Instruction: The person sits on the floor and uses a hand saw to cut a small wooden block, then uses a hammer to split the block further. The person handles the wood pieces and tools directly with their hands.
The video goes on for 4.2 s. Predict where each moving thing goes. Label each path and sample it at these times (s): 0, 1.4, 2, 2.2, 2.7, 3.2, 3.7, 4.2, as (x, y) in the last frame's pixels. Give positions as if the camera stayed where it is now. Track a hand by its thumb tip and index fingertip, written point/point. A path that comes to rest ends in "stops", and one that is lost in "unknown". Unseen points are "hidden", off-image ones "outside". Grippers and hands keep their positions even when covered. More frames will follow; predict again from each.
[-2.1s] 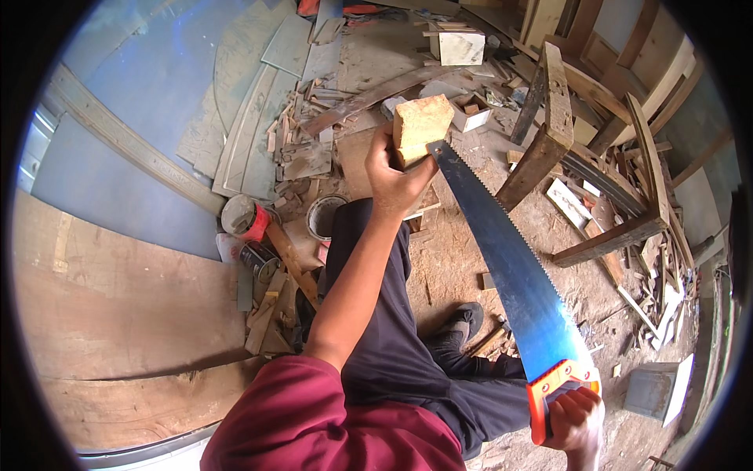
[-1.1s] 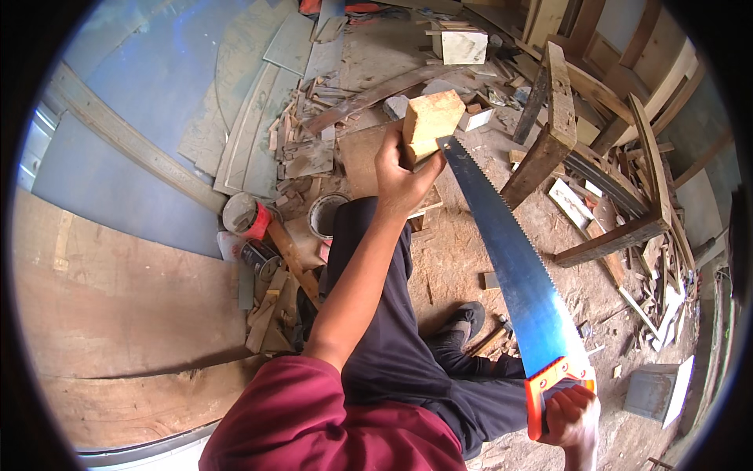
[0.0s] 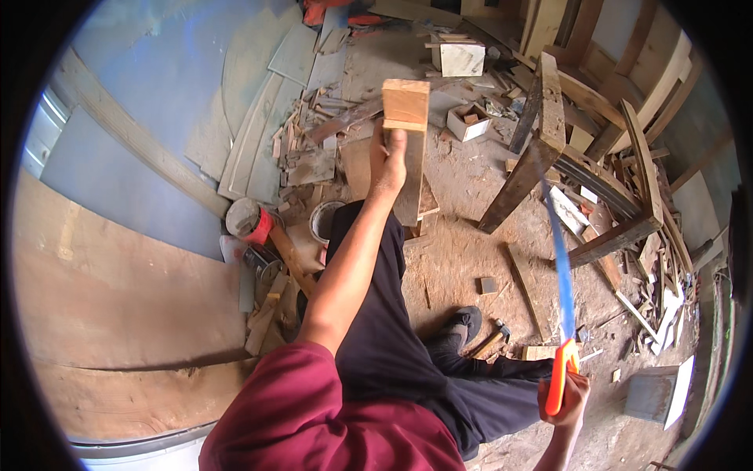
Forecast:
hand saw with orange handle: (565, 309) (532, 295) (522, 281) stops
notched wooden block: (409, 147) (447, 200) (393, 190) (396, 193) (394, 197) stops
claw hammer with wooden handle: (489, 341) (489, 341) (478, 346) (481, 350) (487, 335) (499, 302) (473, 274) (493, 303)
left hand: (400, 130)/(399, 119) (488, 201)/(477, 185) (440, 182)/(432, 173) (442, 202)/(434, 173) (435, 205)/(439, 185) (442, 209)/(443, 188) (445, 203)/(438, 191) (437, 223)/(435, 194)
right hand: (543, 381)/(550, 385) (518, 344)/(520, 337) (481, 342)/(485, 345) (485, 346)/(489, 349) (484, 327)/(493, 326) (497, 289)/(493, 295) (466, 261)/(464, 268) (486, 295)/(492, 296)

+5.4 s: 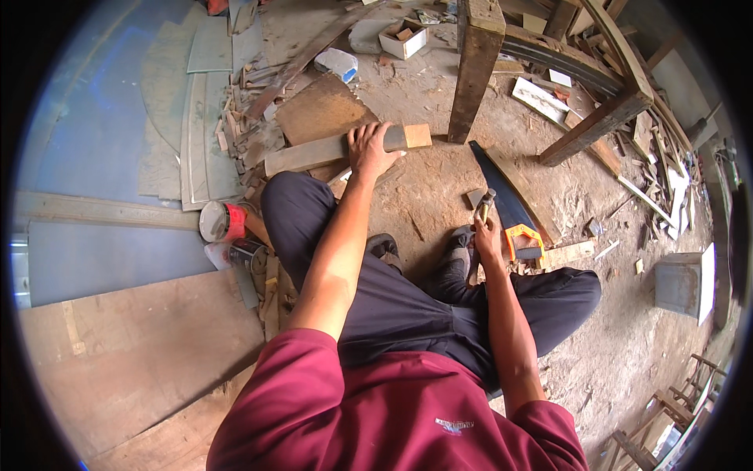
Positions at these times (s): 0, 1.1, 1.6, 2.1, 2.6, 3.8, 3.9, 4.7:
notched wooden block: (344, 148) (446, 160) (459, 178) (461, 180) (453, 172) (461, 183) stops
claw hammer with wooden handle: (482, 219) (523, 211) (502, 199) (499, 189) (503, 208) (516, 187) (518, 189) (505, 192)
left hand: (401, 153)/(389, 123) (469, 174)/(448, 136) (466, 181)/(458, 156) (468, 181)/(461, 157) (465, 170)/(458, 149) (466, 187)/(462, 161) stops
right hand: (478, 214)/(475, 222) (514, 198)/(502, 186) (488, 184)/(490, 176) (487, 175)/(488, 174) (487, 196)/(489, 185) (500, 170)/(495, 177) (504, 170)/(498, 181) (491, 182)/(494, 175)

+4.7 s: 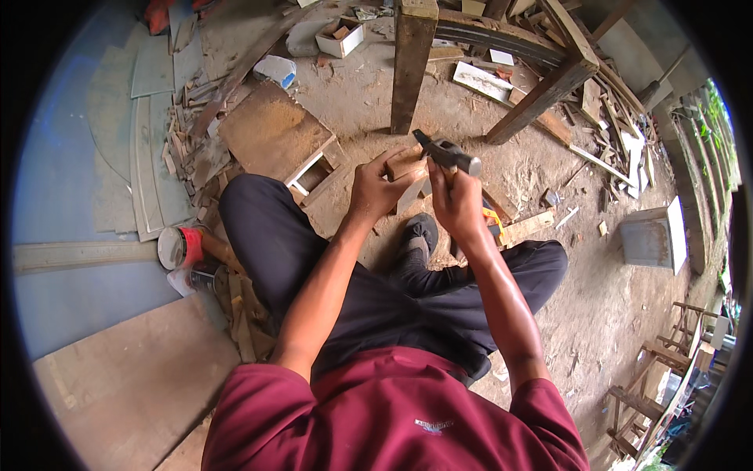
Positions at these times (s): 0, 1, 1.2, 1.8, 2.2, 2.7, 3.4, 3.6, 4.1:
hand saw with orange handle: (488, 214) (488, 214) (488, 214) (488, 214) (488, 214) (488, 214) (505, 199) (504, 198) (501, 223)
notched wooden block: (408, 172) (407, 173) (409, 173) (386, 169) (385, 166) (388, 166) (393, 170) (401, 174) (388, 168)
claw hammer with wooden handle: (449, 174) (456, 174) (460, 184) (507, 212) (501, 239) stops
left hand: (414, 172)/(404, 148) (418, 172)/(410, 149) (412, 173)/(407, 148) (356, 145)/(366, 124) (364, 140)/(367, 132) (375, 133)/(375, 134) (375, 133)/(378, 135) (381, 139)/(384, 140) (371, 130)/(368, 129)
right hand: (434, 166)/(437, 159) (439, 167)/(439, 155) (434, 174)/(433, 164) (503, 196)/(506, 203) (469, 220)/(481, 219) (471, 230)/(482, 225) (468, 230)/(472, 230) (466, 223)/(473, 219) (444, 218)/(453, 217)

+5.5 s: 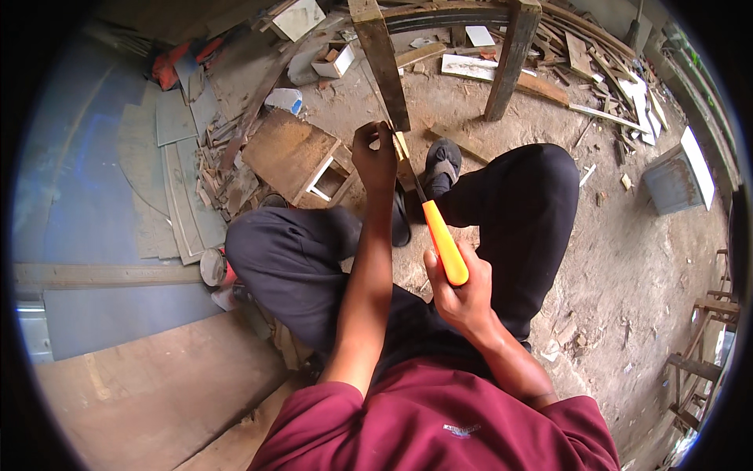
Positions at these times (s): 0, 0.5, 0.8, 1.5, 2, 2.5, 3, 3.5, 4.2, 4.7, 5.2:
hand saw with orange handle: (419, 188) (425, 176) (418, 171) (419, 154) (424, 158) (428, 173) (415, 172) (409, 150) (407, 148) (414, 151) (429, 174)
notched wooden block: (401, 153) (401, 153) (402, 153) (404, 142) (406, 139) (403, 140) (400, 134) (404, 143) (394, 144) (407, 145) (406, 150)
left hand: (384, 125)/(379, 127) (376, 126)/(379, 126) (376, 127)/(378, 127) (385, 121)/(383, 125) (387, 114)/(399, 117) (375, 121)/(394, 122) (377, 116)/(385, 118) (371, 107)/(396, 112) (351, 107)/(375, 115) (389, 115)/(396, 121) (392, 120)/(391, 122)
right hand: (424, 257)/(446, 266) (420, 252)/(438, 260) (418, 260)/(436, 266) (432, 254)/(455, 261) (440, 255)/(458, 261) (447, 263)/(461, 270) (430, 269)/(450, 276) (441, 258)/(457, 260) (432, 272)/(448, 264) (427, 270)/(451, 269) (419, 275)/(434, 271)

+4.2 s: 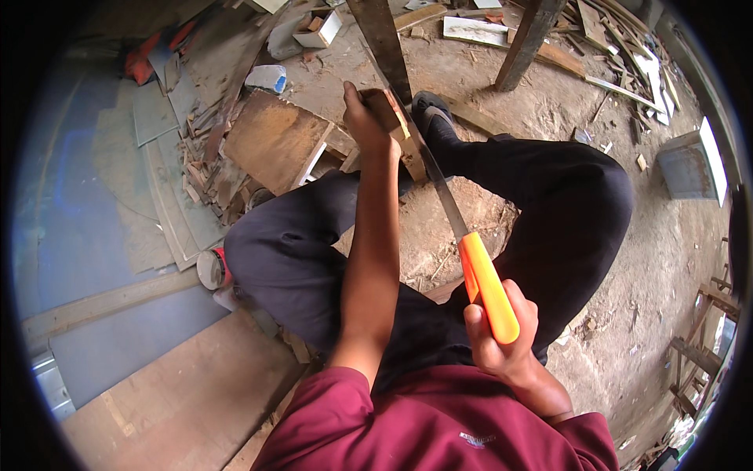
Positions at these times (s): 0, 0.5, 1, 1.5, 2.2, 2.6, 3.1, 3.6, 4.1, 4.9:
hand saw with orange handle: (449, 206) (455, 206) (447, 216) (447, 218) (448, 213) (447, 224) (435, 226) (446, 217) (447, 219) (440, 210)
notched wooden block: (399, 130) (416, 133) (415, 140) (416, 141) (417, 141) (417, 141) (414, 141) stops
left hand: (343, 87)/(373, 96) (392, 97)/(401, 102) (397, 104)/(395, 105) (390, 109)/(391, 109) (385, 109)/(392, 112) (379, 109)/(388, 107) (389, 107)/(389, 107) (383, 106)/(384, 108) (380, 105)/(383, 106) (379, 106)/(379, 113)
right hand: (457, 310)/(475, 300) (452, 309)/(479, 308) (443, 316)/(461, 311) (444, 313)/(463, 310) (450, 304)/(465, 309) (448, 318)/(468, 326) (429, 330)/(452, 328) (447, 324)/(463, 315) (454, 321)/(462, 312) (441, 323)/(454, 302)

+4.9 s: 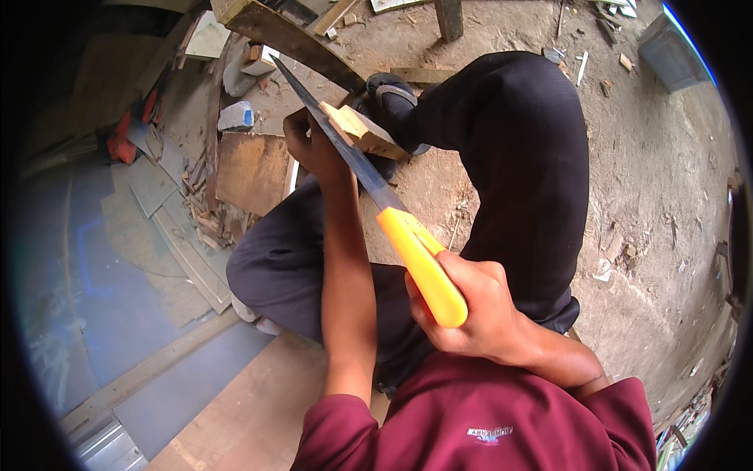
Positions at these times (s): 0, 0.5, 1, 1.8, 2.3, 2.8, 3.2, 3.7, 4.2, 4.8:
hand saw with orange handle: (376, 188) (375, 187) (376, 185) (366, 183) (358, 172) (387, 168) (430, 138) (474, 83) (576, 60) (558, 135)
notched wooden block: (360, 130) (360, 130) (359, 130) (356, 133) (359, 132) (360, 128) (359, 130) (342, 133) (332, 132) (332, 135)
left hand: (314, 108)/(318, 114) (312, 105)/(317, 116) (313, 109)/(317, 118) (311, 110)/(315, 119) (308, 115)/(317, 112) (319, 109)/(329, 112) (319, 103)/(324, 110) (319, 109)/(309, 106) (313, 118)/(295, 113) (304, 128)/(304, 116)
right hand: (414, 303)/(422, 278) (412, 303)/(425, 283) (413, 301)/(421, 281) (410, 292)/(408, 268) (403, 282)/(400, 257) (426, 263)/(423, 252) (453, 233)/(461, 231) (497, 238)/(491, 249) (552, 114)/(560, 113) (510, 163)/(529, 159)

